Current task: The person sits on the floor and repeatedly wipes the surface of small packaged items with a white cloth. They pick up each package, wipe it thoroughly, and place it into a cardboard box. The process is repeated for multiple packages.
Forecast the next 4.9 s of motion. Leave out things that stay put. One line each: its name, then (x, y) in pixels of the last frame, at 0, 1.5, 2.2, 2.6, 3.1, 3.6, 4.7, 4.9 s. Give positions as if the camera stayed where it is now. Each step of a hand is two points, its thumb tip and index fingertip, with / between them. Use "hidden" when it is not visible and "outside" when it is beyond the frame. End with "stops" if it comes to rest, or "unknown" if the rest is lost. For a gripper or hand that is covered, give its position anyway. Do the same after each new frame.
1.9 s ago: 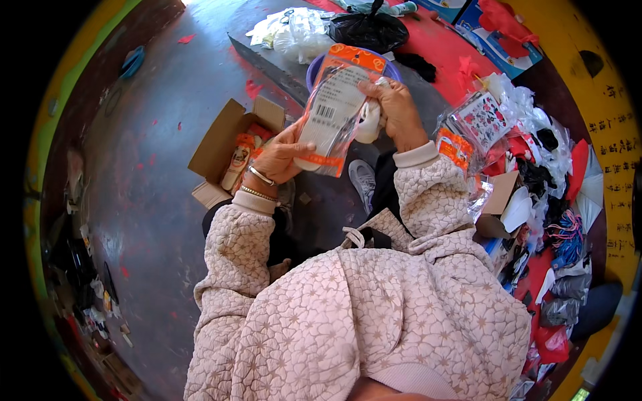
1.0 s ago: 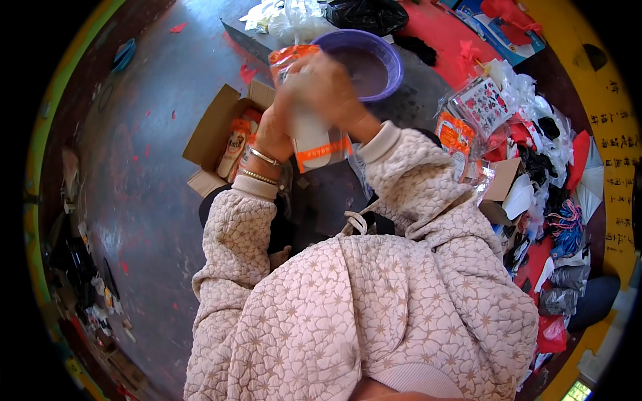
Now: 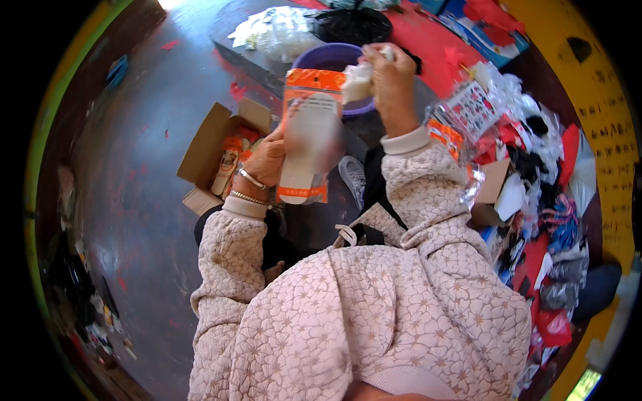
white cloth: (358, 82) (370, 93) (358, 100) (350, 112) (340, 124) (338, 125) (381, 85) (434, 152)
orange packet of beige insoles: (311, 136) (308, 128) (284, 112) (322, 103) (212, 150) (236, 165) hidden hidden
left hand: (300, 140)/(309, 118) (293, 138)/(308, 113) (267, 119)/(275, 99) (302, 128)/(307, 119) (196, 173)/(196, 165) (217, 183)/(215, 180) (220, 141)/(226, 133) (290, 119)/(298, 104)
right hand: (365, 49)/(367, 50) (362, 64)/(369, 66) (357, 73)/(355, 70) (340, 76)/(339, 73) (327, 89)/(324, 91) (324, 93)/(324, 97) (399, 54)/(394, 59) (437, 124)/(435, 129)

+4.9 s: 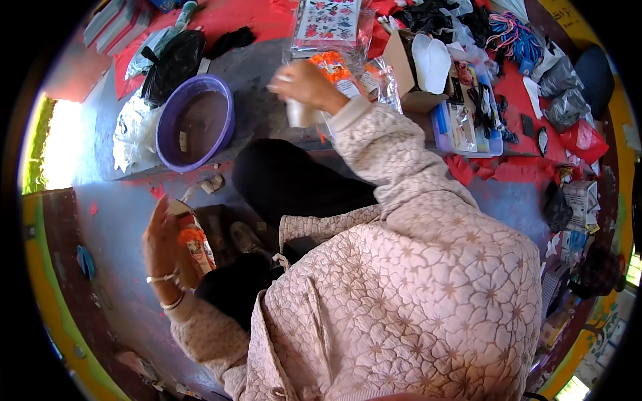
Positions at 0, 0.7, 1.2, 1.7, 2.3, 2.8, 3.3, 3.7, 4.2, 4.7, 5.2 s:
white cloth: (301, 110) (351, 126) (375, 135) (365, 136) hidden hidden (204, 171) (191, 243) (156, 276) (150, 167) (167, 245)
orange packet of white insoles: (337, 95) (350, 97) (349, 96) (349, 92) (343, 87) (339, 95) (104, 243) (128, 320) (123, 300) (157, 261) (161, 256)
left hand: (171, 216)/(168, 197) (230, 205)/(226, 189) (231, 208)/(228, 191) (231, 209)/(227, 192) (239, 214)/(239, 205) (232, 208)/(232, 204) (131, 242)/(131, 201) (128, 261)/(125, 239) (138, 260)/(139, 231) (169, 239)/(184, 213) (175, 245)/(186, 225)
right hand: (277, 87)/(283, 91) (358, 126)/(368, 114) (373, 112)/(375, 112) (355, 115)/(352, 114) (340, 129)/(353, 120) (366, 85)/(365, 82) (184, 143)/(184, 137) (150, 220)/(157, 226) (165, 274)/(152, 274) (126, 152)/(134, 146) (173, 238)/(161, 229)

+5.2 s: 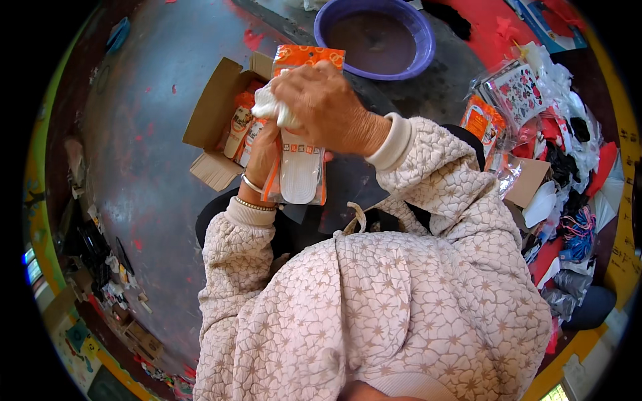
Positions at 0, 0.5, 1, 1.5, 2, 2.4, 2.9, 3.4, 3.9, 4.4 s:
white cloth: (273, 104) (354, 48) (339, 56) (351, 74) (383, 19) (272, 147) (336, 70) (302, 98) (283, 85) (254, 81)
orange packet of white insoles: (303, 125) (318, 131) (320, 138) (297, 124) (293, 122) (261, 102) (260, 100) (282, 109) (267, 103) (242, 96)
left hand: (277, 112)/(309, 107) (291, 116)/(325, 112) (298, 120)/(328, 119) (275, 108)/(309, 102) (265, 103)/(304, 89) (235, 99)/(270, 78) (227, 94)/(264, 71) (284, 96)/(293, 84) (261, 88)/(275, 77) (236, 91)/(250, 75)
right hand: (289, 104)/(288, 82) (354, 27)/(354, 41) (333, 69)/(325, 58) (338, 40)/(330, 52) (378, 10)/(384, 3) (283, 152)/(266, 140) (345, 42)/(328, 47) (309, 92)/(301, 76) (309, 76)/(310, 74) (355, 40)/(346, 46)

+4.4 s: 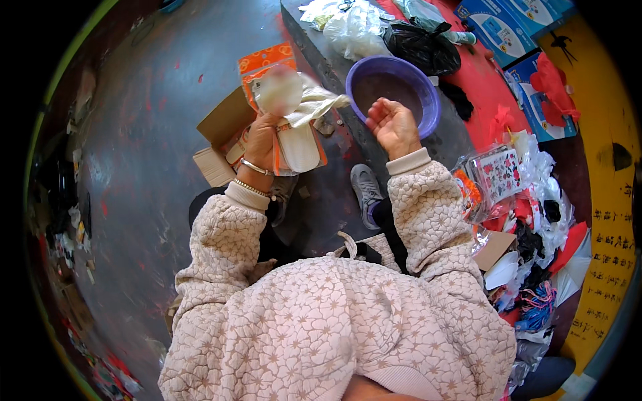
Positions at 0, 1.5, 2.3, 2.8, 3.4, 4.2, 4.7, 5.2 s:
white cloth: (299, 100) (310, 126) (367, 119) (346, 123) (358, 118) (348, 110) (307, 91) (397, 93)
orange packet of white insoles: (284, 108) (311, 119) (276, 98) (315, 99) (306, 115) (300, 85) (298, 84) (290, 90)
left hand: (282, 102)/(296, 95) (290, 101)/(321, 97) (252, 87)/(290, 75) (296, 94)/(310, 92) (282, 92)/(294, 87) (266, 85)/(275, 76) (265, 85)/(286, 75) (254, 79)/(272, 71)
right hand: (383, 98)/(375, 101) (294, 158)/(306, 108) (381, 100)/(367, 102) (335, 116)/(332, 108) (352, 115)/(347, 108) (361, 88)/(361, 83) (315, 119)/(296, 100) (407, 89)/(403, 81)

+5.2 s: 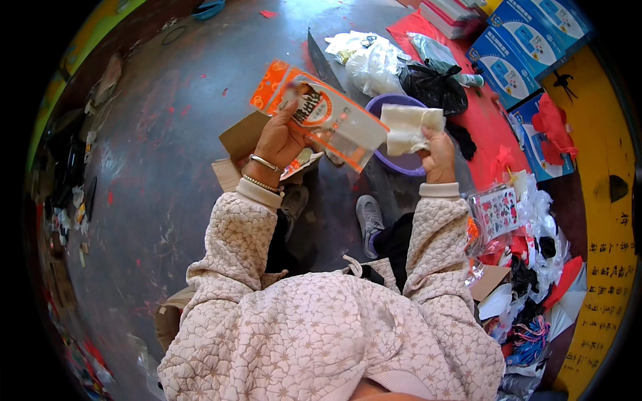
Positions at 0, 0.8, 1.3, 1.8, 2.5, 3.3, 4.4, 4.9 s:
white cloth: (409, 128) (390, 141) (393, 134) (381, 129) (328, 179) (423, 114) (410, 133) (408, 143)
orange packet of white insoles: (319, 114) (332, 142) (341, 163) (344, 140) (322, 116) (340, 134) (292, 97) (284, 137)
left hand: (289, 99)/(306, 95) (322, 110)/(332, 114) (345, 131)/(353, 137) (321, 111)/(330, 114) (305, 102)/(336, 99) (339, 148)/(353, 127) (286, 102)/(296, 90) (278, 151)/(282, 134)
right hand: (419, 126)/(416, 118) (396, 127)/(387, 127) (395, 122)/(396, 119) (370, 142)/(365, 128) (338, 179)/(329, 166) (419, 110)/(416, 104) (422, 121)/(419, 117) (427, 129)/(422, 123)

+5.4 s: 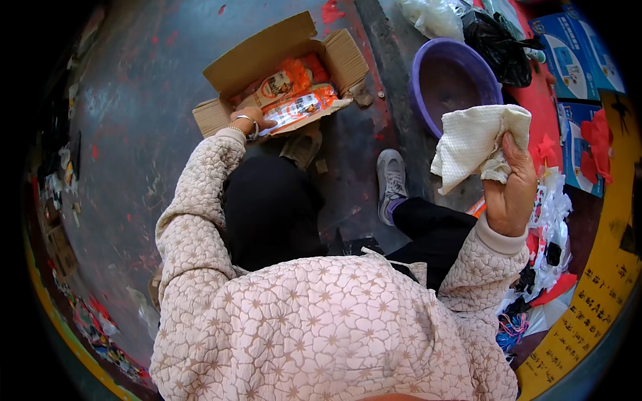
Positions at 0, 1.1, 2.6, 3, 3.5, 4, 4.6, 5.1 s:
white cloth: (478, 143) (464, 139) (480, 238) (465, 239) (450, 239) (479, 286) (511, 260) (404, 206)
insole packet with orange back label: (492, 229) (492, 229) (492, 229) (466, 205) (472, 210) (492, 243) (572, 189) (391, 64)
left hand: (273, 124)/(258, 117) (281, 125)/(269, 117) (436, 134)/(436, 117) (423, 133)/(427, 122) (425, 136)/(429, 133) (425, 134)/(430, 131) (474, 128)/(477, 105) (396, 80)/(408, 45)
right hand: (513, 138)/(506, 120) (495, 131)/(485, 113) (504, 231)/(502, 226) (451, 218)/(454, 229) (463, 231)/(464, 233) (477, 258)/(481, 256) (542, 253)/(547, 239) (443, 156)/(433, 147)

